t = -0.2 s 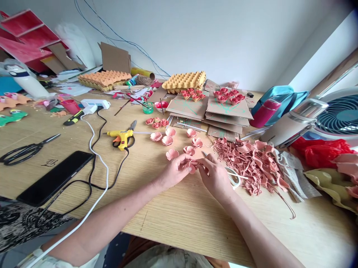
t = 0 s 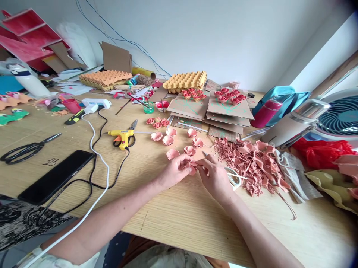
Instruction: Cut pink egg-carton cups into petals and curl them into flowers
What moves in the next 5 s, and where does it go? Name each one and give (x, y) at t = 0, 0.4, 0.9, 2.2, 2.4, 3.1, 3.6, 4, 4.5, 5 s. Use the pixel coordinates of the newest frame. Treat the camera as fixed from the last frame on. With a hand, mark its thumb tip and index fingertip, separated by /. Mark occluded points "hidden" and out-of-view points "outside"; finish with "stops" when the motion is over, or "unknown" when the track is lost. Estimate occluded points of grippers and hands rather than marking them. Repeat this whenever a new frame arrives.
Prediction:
pink egg-carton flower with curled petals: (192, 168) (193, 167) (192, 168) (191, 174) (190, 173) (194, 167) (192, 167) (190, 169) (183, 160) (177, 153)
pink egg-carton petal cup: (173, 154) (173, 154) (173, 154) (173, 154) (173, 154) (173, 155) (184, 164) (188, 171) (183, 163) (177, 156)
left hand: (197, 168)/(195, 166) (198, 167)/(197, 164) (198, 171)/(195, 166) (201, 173)/(198, 173) (200, 172)/(197, 171) (176, 159)/(175, 149) (185, 171)/(190, 163) (193, 178)/(195, 168) (184, 170)/(187, 159) (177, 159)/(178, 153)
right hand: (199, 166)/(194, 165) (200, 165)/(195, 163) (199, 167)/(195, 167) (197, 171)/(198, 176) (195, 175)/(196, 175) (205, 166)/(202, 167) (203, 165)/(201, 169) (199, 168)/(198, 174) (202, 167)/(199, 165) (203, 167)/(200, 168)

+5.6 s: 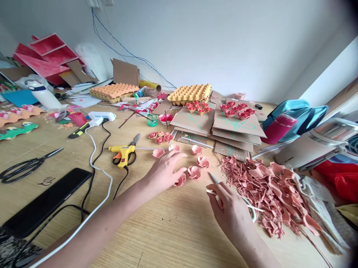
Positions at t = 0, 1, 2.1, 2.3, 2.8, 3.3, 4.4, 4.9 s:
pink egg-carton flower with curled petals: (180, 179) (180, 179) (184, 163) (192, 151) stops
pink egg-carton petal cup: (180, 181) (180, 181) (184, 166) (192, 153) stops
pink egg-carton petal cup: (196, 150) (171, 160) (159, 186) (159, 186) (159, 186) (160, 185) (166, 170) (162, 175)
left hand: (183, 166)/(188, 158) (175, 165)/(181, 155) (183, 167)/(186, 164) (190, 156)/(194, 152) (186, 156)/(190, 150) (163, 189)/(167, 181) (172, 176)/(176, 167) (199, 198)/(210, 179)
right hand: (212, 193)/(208, 194) (212, 194)/(208, 195) (211, 194)/(207, 196) (212, 194)/(208, 196) (211, 192)/(208, 192) (211, 191)/(206, 193) (212, 191)/(206, 186) (211, 192)/(208, 184)

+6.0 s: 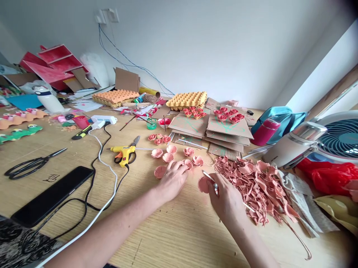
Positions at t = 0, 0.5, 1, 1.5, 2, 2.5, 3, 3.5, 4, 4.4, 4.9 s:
pink egg-carton petal cup: (205, 185) (203, 186) (204, 185) (197, 183) (194, 182) (194, 187) (191, 188) stops
thin white stick: (228, 191) (226, 192) (229, 192) (227, 191) (224, 195) (224, 199) (221, 197) (223, 200) (225, 198) (227, 196) (225, 195)
left hand: (186, 177)/(189, 176) (186, 174)/(190, 170) (191, 176)/(196, 174) (199, 188)/(201, 177) (197, 190)/(198, 177) (196, 198)/(200, 183) (193, 181)/(197, 184) (193, 182)/(200, 182) stops
right hand: (211, 182)/(207, 180) (209, 183)/(205, 178) (211, 182)/(207, 179) (207, 181)/(204, 179) (205, 185)/(206, 191) (205, 189)/(198, 186) (202, 189)/(193, 184) (202, 191)/(195, 185) (203, 190)/(196, 190) (201, 190)/(196, 191) (202, 189)/(196, 186)

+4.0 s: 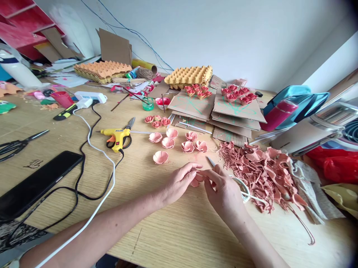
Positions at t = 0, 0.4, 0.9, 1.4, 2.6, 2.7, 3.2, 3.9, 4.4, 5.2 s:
thin white stick: (232, 187) (234, 185) (233, 184) (233, 184) (234, 182) stops
right hand: (208, 178)/(200, 178) (206, 178)/(200, 179) (207, 177)/(200, 174) (207, 177)/(200, 173) (207, 176)/(200, 174) (207, 176)/(200, 175) (205, 173)/(201, 171) (206, 173)/(201, 170) (206, 174)/(203, 176) (207, 174)/(202, 176)

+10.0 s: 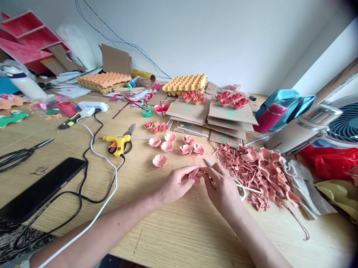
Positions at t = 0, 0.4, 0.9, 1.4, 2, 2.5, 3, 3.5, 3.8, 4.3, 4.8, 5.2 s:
left hand: (199, 179)/(204, 173) (200, 179)/(205, 173) (199, 179)/(204, 169) (199, 179)/(205, 167) (200, 180)/(204, 169) (199, 180)/(204, 169) (200, 180)/(203, 168) (197, 177)/(198, 165) (202, 183)/(202, 170) stops

